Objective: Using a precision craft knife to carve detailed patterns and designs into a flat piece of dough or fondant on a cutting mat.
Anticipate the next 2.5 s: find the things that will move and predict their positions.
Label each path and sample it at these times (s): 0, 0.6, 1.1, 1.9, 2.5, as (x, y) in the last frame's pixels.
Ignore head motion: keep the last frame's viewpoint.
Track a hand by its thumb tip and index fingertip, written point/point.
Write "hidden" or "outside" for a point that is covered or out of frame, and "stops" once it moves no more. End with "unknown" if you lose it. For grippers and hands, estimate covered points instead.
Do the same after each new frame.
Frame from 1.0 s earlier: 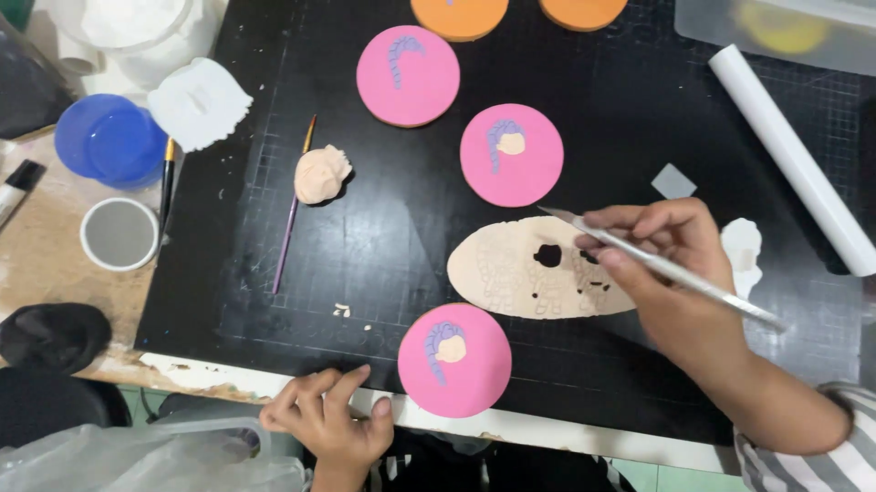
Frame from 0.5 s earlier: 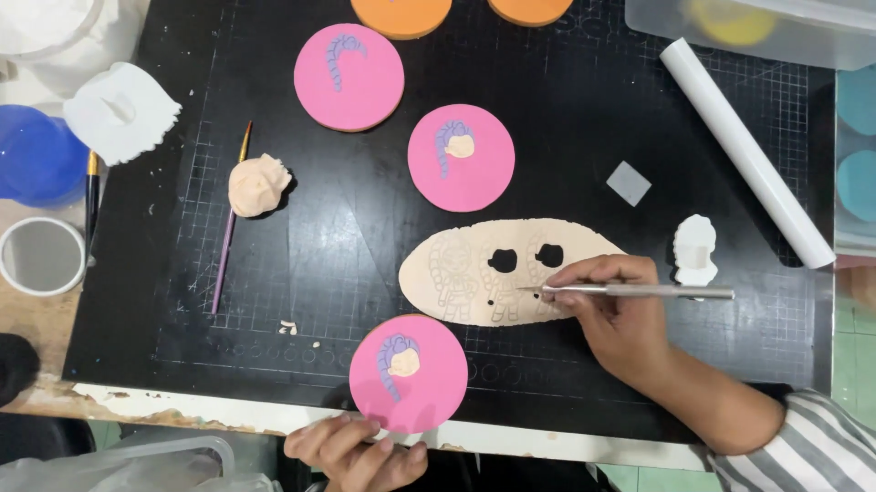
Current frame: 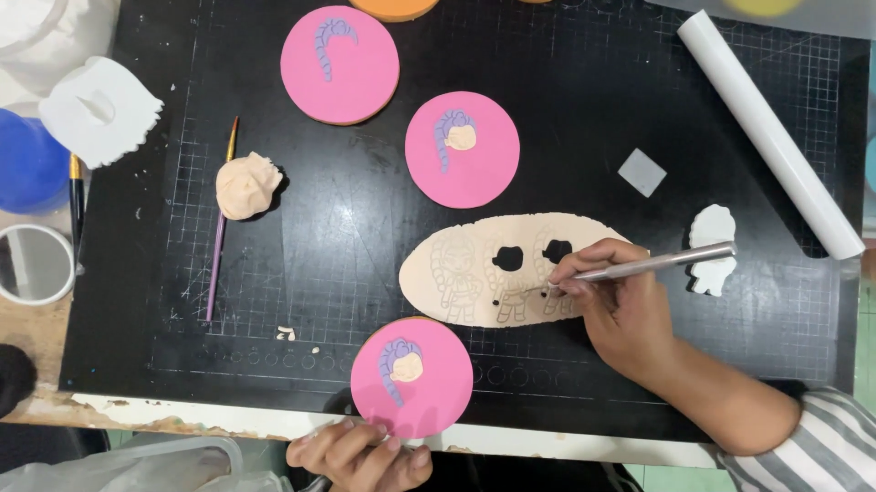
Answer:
silver craft knife: (630, 269) (623, 272) (624, 273) (625, 283) (623, 312)
right hand: (570, 279)/(585, 258) (565, 286)/(574, 263) (568, 285)/(579, 263) (563, 291)/(567, 267) (588, 312)/(565, 278)

